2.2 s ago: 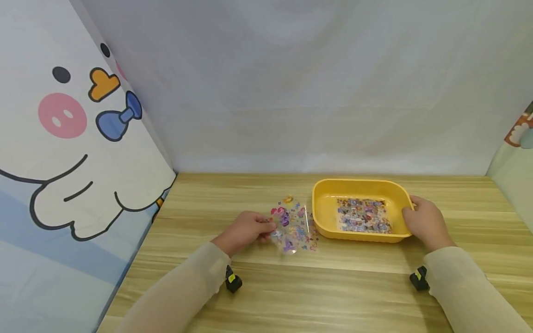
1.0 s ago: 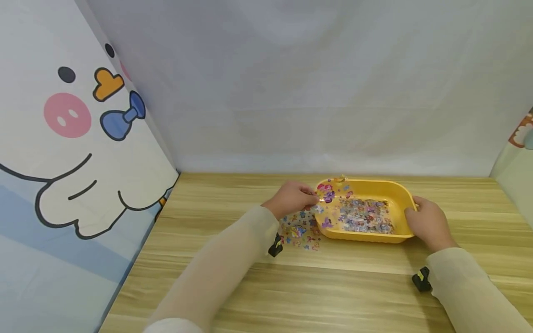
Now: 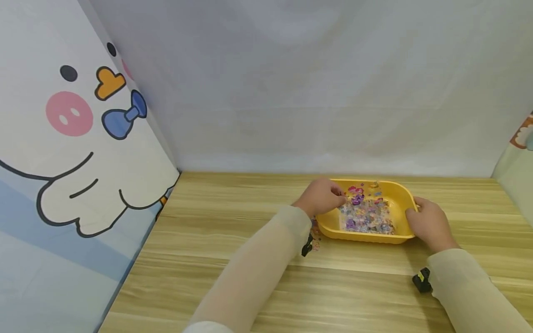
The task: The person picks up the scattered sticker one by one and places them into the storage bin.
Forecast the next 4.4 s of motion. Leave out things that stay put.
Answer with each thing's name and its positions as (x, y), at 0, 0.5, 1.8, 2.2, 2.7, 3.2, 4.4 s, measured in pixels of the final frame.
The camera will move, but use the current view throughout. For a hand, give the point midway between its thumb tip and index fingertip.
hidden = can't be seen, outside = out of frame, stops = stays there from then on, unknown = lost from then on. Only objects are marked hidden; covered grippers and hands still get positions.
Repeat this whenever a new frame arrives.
clear sticker sheet with small multicolored designs: (313, 236) (313, 236) (313, 236) (313, 236) (313, 236) (300, 232) (291, 227)
left hand: (339, 199) (334, 207) (303, 186) (294, 200) (289, 209) (286, 211) (277, 211)

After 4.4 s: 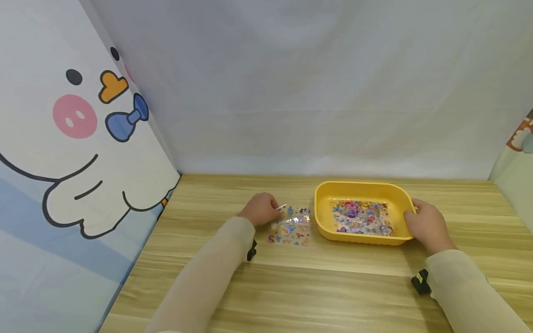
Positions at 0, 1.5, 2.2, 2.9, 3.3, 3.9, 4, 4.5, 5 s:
clear sticker sheet with small multicolored designs: (290, 226) (292, 216) (319, 213) (341, 211) (353, 210) (358, 206) (358, 206) (359, 209) (359, 214)
left hand: (277, 213) (277, 201) (300, 196) (320, 195) (330, 194) (335, 191) (334, 191) (337, 193) (333, 192)

